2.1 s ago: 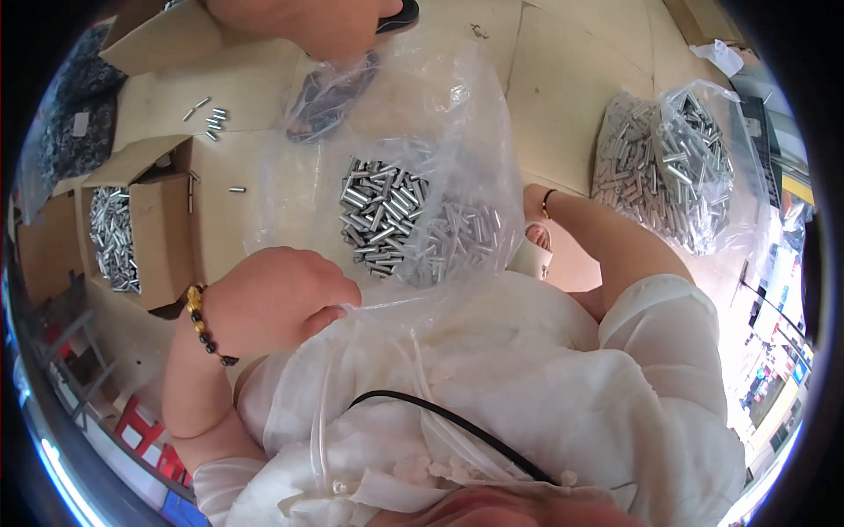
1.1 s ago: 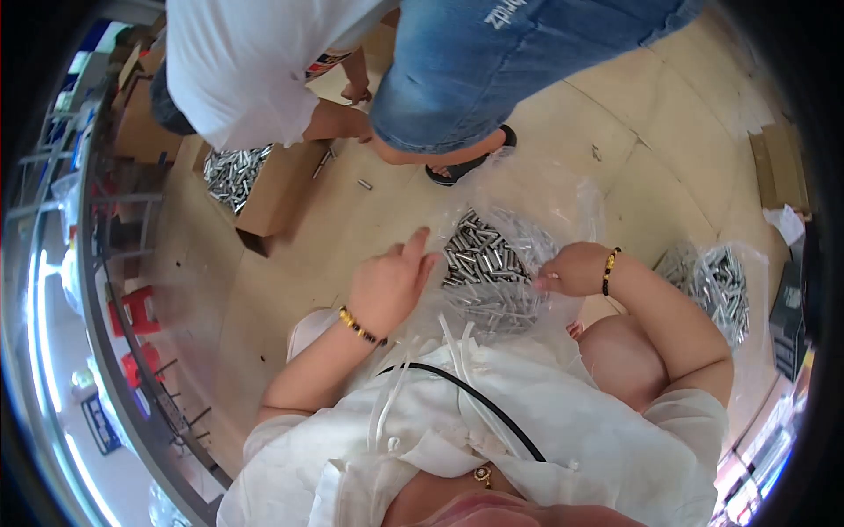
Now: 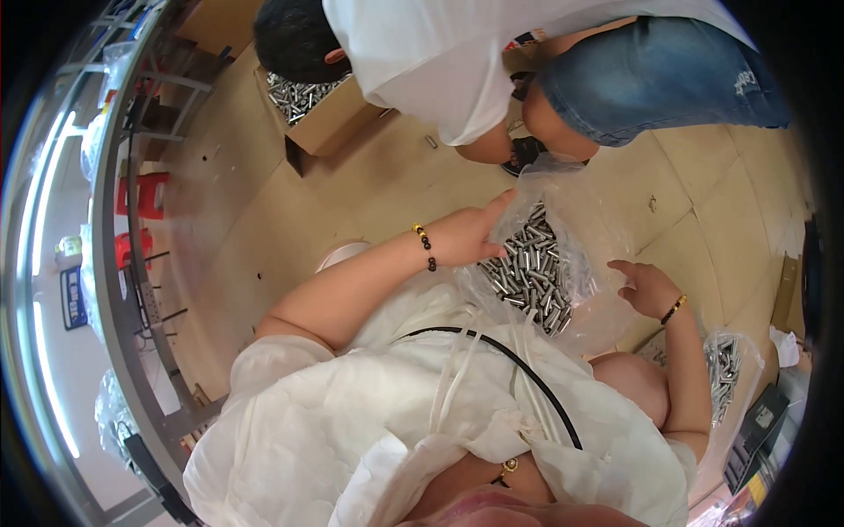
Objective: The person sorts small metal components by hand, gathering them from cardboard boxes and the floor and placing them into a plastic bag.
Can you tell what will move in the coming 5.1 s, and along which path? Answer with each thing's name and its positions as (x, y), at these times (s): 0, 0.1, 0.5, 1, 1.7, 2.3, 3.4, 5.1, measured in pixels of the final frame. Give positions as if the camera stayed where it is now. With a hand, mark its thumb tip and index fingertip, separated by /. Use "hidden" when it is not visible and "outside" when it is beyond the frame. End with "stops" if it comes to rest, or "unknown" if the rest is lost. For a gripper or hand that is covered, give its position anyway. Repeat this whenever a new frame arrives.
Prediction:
left hand: (502, 254)/(509, 189) (506, 255)/(524, 195) (482, 262)/(502, 230) (478, 274)/(490, 242) (475, 273)/(480, 241) (472, 270)/(473, 242) (468, 265)/(469, 238) (442, 259)/(453, 207)
right hand: (625, 296)/(615, 262) (622, 291)/(617, 272) (629, 281)/(646, 282) (621, 303)/(635, 296) (620, 308)/(634, 298) (619, 305)/(631, 296) (616, 312)/(625, 303) (623, 315)/(615, 286)

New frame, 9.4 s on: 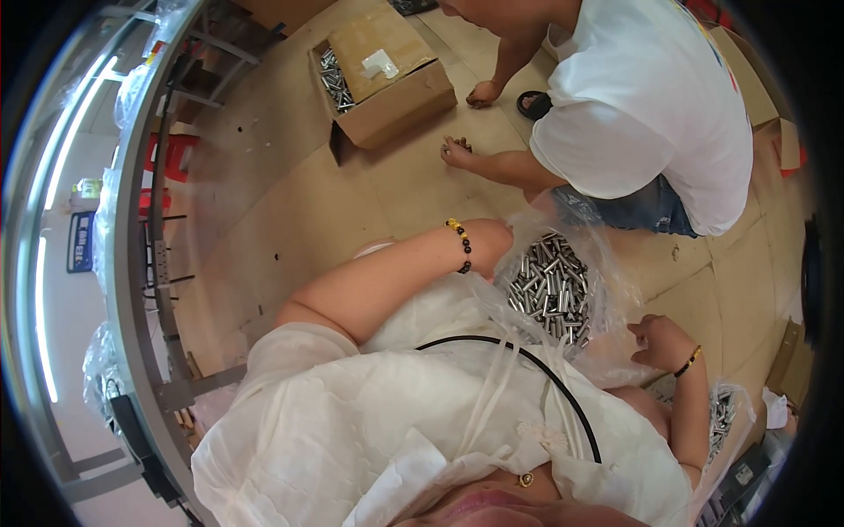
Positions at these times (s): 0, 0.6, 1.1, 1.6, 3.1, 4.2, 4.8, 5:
clear plastic bag partly filled with metal cylinders: (554, 287) (552, 286) (553, 289) (560, 293) (582, 275) (580, 188) (583, 178) (588, 179)
left hand: (483, 278)/(507, 227) (484, 280)/(506, 226) (483, 277)/(507, 224) (489, 268)/(496, 222) (500, 191)/(516, 167) (471, 139)/(477, 102) (480, 146)/(483, 83) (492, 132)/(491, 66)
right hand: (638, 361)/(632, 330) (637, 361)/(629, 329) (631, 360)/(627, 324) (626, 327)/(632, 284) (654, 308)/(658, 251) (688, 224)/(690, 188) (692, 248)/(699, 191) (698, 262)/(708, 194)

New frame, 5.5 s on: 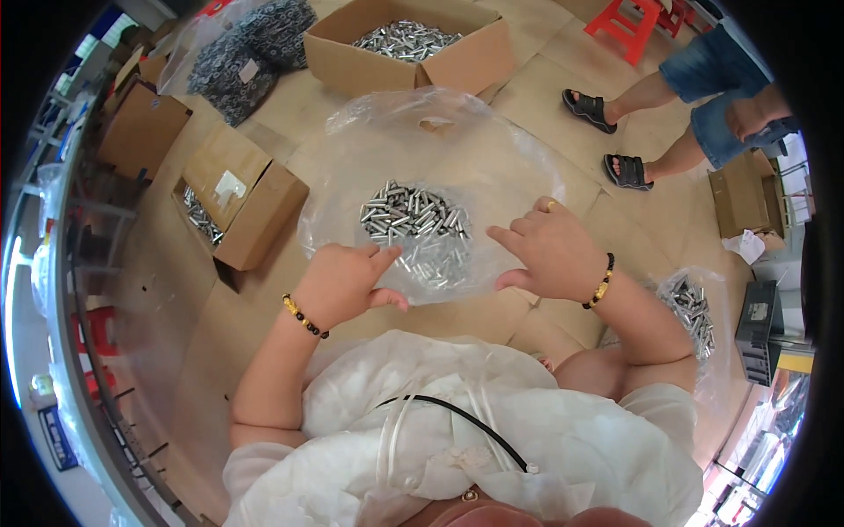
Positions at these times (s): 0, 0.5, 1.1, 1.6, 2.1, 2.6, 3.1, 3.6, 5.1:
clear plastic bag partly filled with metal cylinders: (425, 213) (422, 225) (418, 240) (416, 252) (418, 242) (407, 243) (421, 233) (419, 236) (435, 237)
left hand: (403, 311)/(394, 251) (375, 311)/(393, 270) (362, 285)/(328, 292) (336, 328)/(301, 259) (329, 289)/(304, 232) (336, 286)/(316, 257) (330, 259)/(306, 224) (338, 254)/(311, 211) (358, 248)/(349, 206)
right hand: (510, 281)/(502, 238) (519, 313)/(519, 309) (513, 359)/(510, 347) (493, 384)/(473, 374) (494, 257)/(479, 198) (483, 236)/(457, 210) (492, 194)/(488, 166) (525, 208)/(518, 162) (514, 229)/(493, 202)

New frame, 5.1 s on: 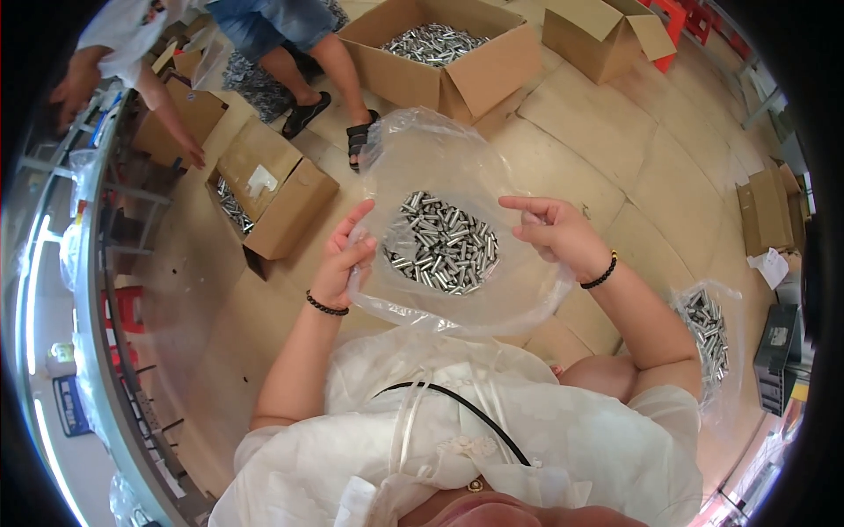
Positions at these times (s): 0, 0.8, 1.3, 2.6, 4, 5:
left hand: (374, 243)/(369, 204) (389, 244)/(390, 206) (393, 242)/(393, 204) (405, 245)/(407, 209) (406, 247)/(408, 211) (407, 252)/(409, 216)
right hand: (520, 233)/(503, 206) (525, 242)/(508, 214) (527, 241)/(510, 216) (520, 245)/(502, 224) (517, 246)/(500, 226) (514, 248)/(498, 230)

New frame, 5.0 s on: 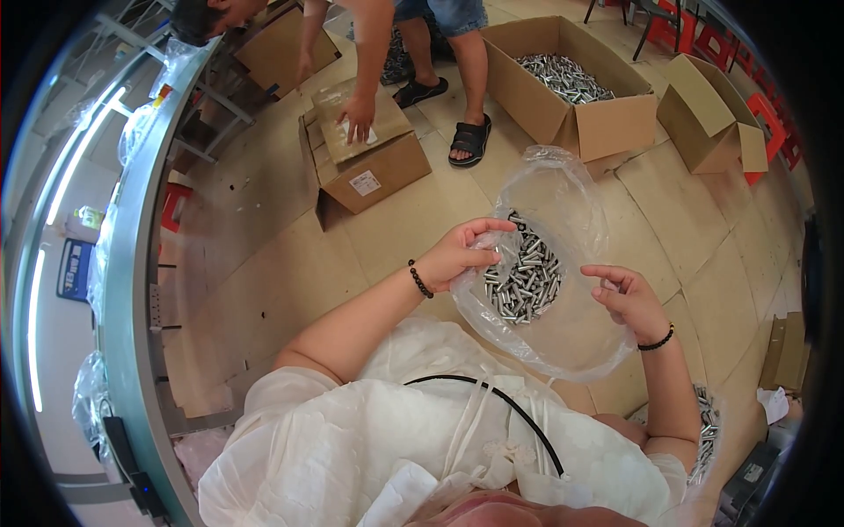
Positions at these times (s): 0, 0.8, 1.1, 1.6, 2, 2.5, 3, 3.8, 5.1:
clear plastic bag partly filled with metal cylinders: (534, 269) (528, 255) (549, 271) (565, 272) (670, 293) (670, 293) (670, 293) (550, 272) (569, 274)
clear plastic bag full of metal cylinders: (705, 435) (705, 435) (678, 481) (681, 452) (688, 462) (684, 463) (681, 462) (671, 460) (671, 460)
small handful of metal cylinders: hidden hidden hidden hidden (713, 402) (716, 446) (689, 478) hidden hidden
left hand: (503, 260)/(514, 228) (470, 223)/(478, 193) (496, 244)/(513, 223) (531, 232)/(555, 204) (676, 391)/(698, 373) (681, 447)/(698, 438) (698, 426)/(702, 423) (532, 266)/(535, 248) (569, 282)/(581, 271)
right hand: (594, 295)/(585, 273) (722, 395)/(735, 388) (653, 398)/(664, 386) (675, 392)/(676, 387) (709, 407)/(713, 401) (714, 436)/(714, 437) (693, 466)/(691, 467) (697, 499)/(702, 496) (561, 407)/(566, 402)

